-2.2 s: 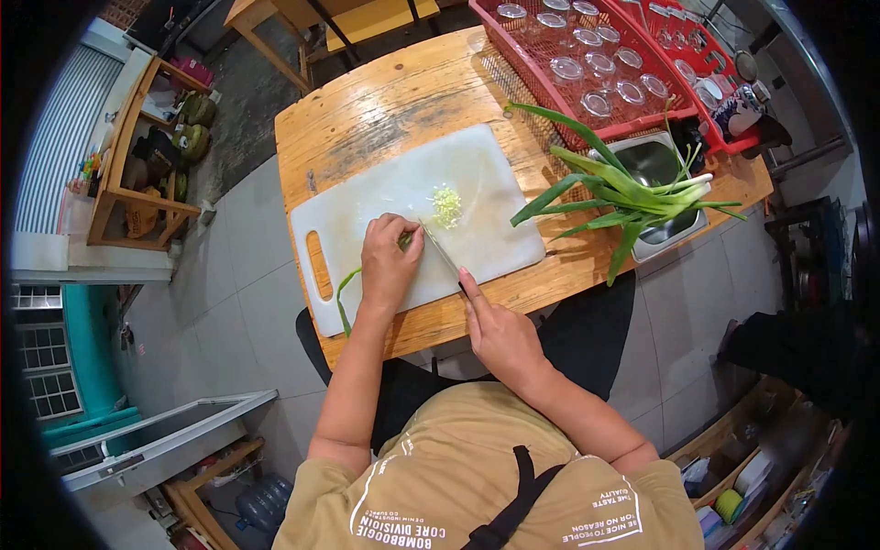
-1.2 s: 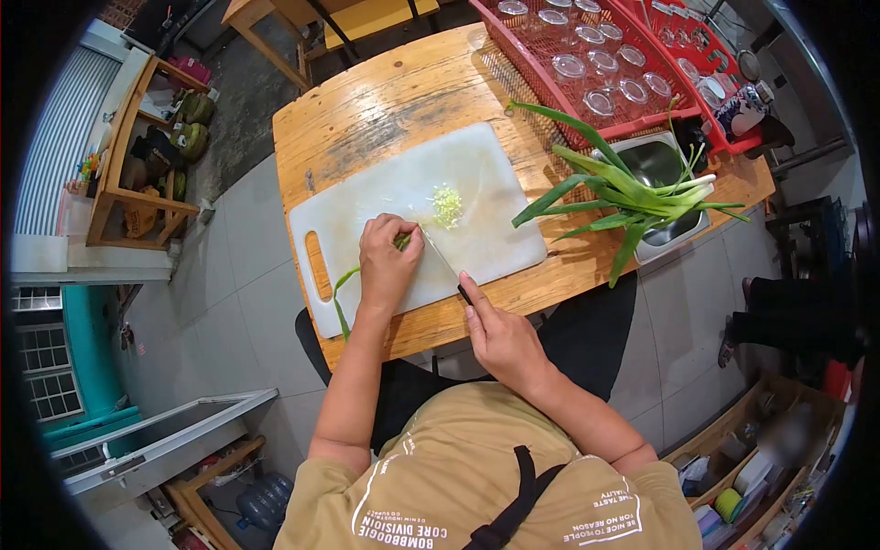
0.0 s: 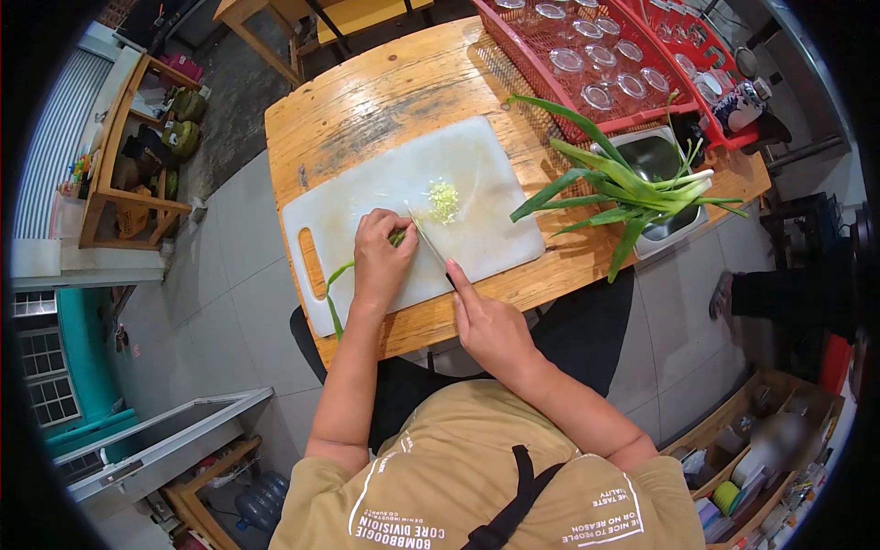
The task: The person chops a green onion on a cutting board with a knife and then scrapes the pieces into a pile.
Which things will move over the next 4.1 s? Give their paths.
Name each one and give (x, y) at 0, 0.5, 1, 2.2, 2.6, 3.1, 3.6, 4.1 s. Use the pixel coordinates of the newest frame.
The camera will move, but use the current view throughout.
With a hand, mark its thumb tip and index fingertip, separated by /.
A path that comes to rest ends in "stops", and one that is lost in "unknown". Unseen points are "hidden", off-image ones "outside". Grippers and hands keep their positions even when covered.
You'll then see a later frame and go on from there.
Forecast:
black-handled kitchen knife: (436, 252) (437, 252) (460, 253) stops
left hand: (410, 225)/(406, 222) (414, 234)/(407, 229) (416, 233)/(411, 226) (433, 226)/(421, 214) (428, 223)/(424, 215) stops
right hand: (456, 300)/(454, 255) (460, 299)/(456, 254) (478, 292)/(475, 248) (482, 294)/(479, 254) (479, 294)/(475, 254) (473, 287)/(468, 246) (475, 295)/(470, 255) (478, 296)/(475, 254)

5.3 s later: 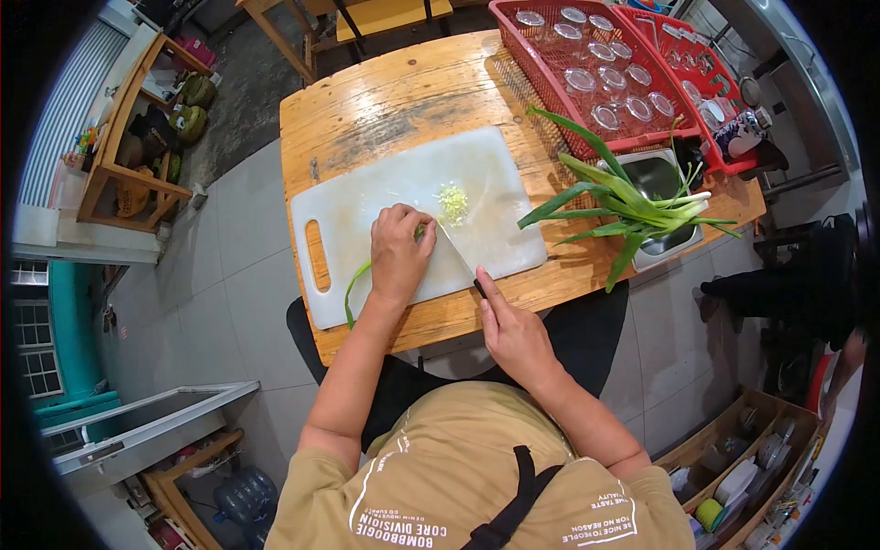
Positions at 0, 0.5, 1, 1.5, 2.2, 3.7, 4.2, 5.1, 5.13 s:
left hand: (432, 222)/(427, 218) (430, 223)/(426, 219) (430, 222)/(427, 220) (432, 224)/(428, 221) (434, 229)/(431, 220) (420, 225)/(431, 211) (419, 227)/(423, 213) (413, 220)/(412, 210) (415, 220)/(414, 210)
right hand: (481, 303)/(481, 262) (472, 293)/(471, 254) (472, 290)/(472, 250) (478, 290)/(478, 250) (483, 295)/(480, 255) (498, 303)/(497, 264) (500, 302)/(497, 268) (488, 280)/(487, 249) (491, 279)/(489, 247)

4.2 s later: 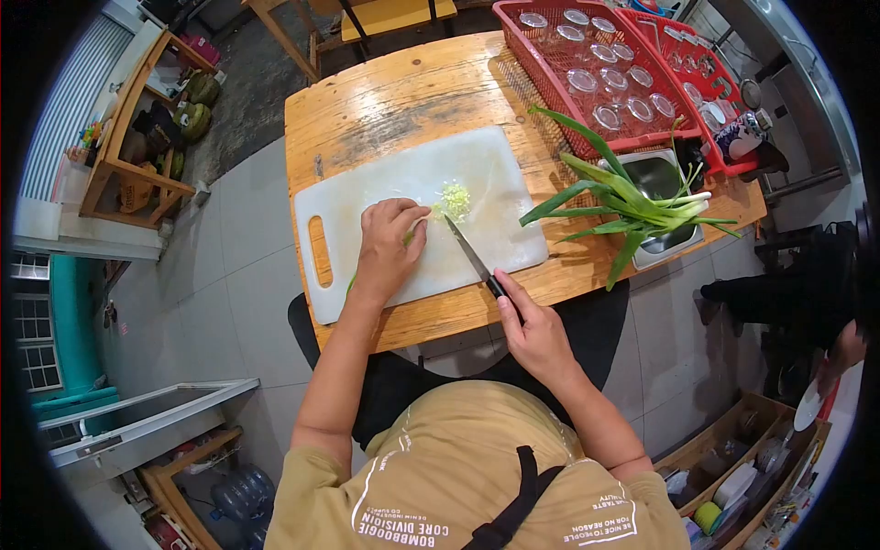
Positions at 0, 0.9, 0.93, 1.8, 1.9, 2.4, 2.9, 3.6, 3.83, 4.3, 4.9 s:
black-handled kitchen knife: (478, 264) (472, 245) (473, 245) (486, 243) (487, 244) (490, 247) (490, 245) (496, 249) (495, 255) (486, 261) (484, 261)
left hand: (422, 223)/(425, 210) (416, 216)/(415, 206) (418, 216)/(417, 206) (438, 236)/(471, 214) (435, 232)/(465, 209) (440, 228)/(463, 204) (438, 232)/(461, 208) (424, 210)/(429, 192) (413, 219)/(413, 201) (419, 233)/(414, 223) (419, 222)/(416, 216)
right hand: (501, 298)/(498, 265) (490, 276)/(489, 245) (492, 275)/(491, 244) (507, 269)/(497, 246) (507, 270)/(499, 247) (511, 272)/(500, 253) (510, 270)/(499, 251) (515, 278)/(511, 255) (513, 284)/(510, 259) (505, 293)/(504, 269) (502, 297)/(503, 269)

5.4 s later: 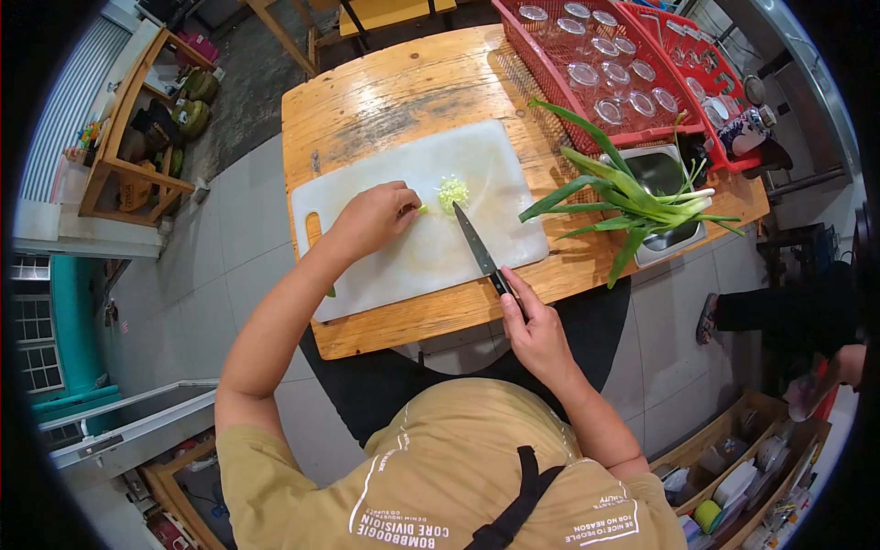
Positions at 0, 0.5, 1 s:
black-handled kitchen knife: (485, 260) (485, 259) (455, 259)
single green onion stalk: (360, 225) (360, 227) (372, 255)
left hand: (413, 211)/(413, 207) (427, 225)/(425, 217) (429, 221)/(426, 213)
right hand: (503, 296)/(503, 271) (499, 294)/(501, 260) (472, 305)/(472, 262)

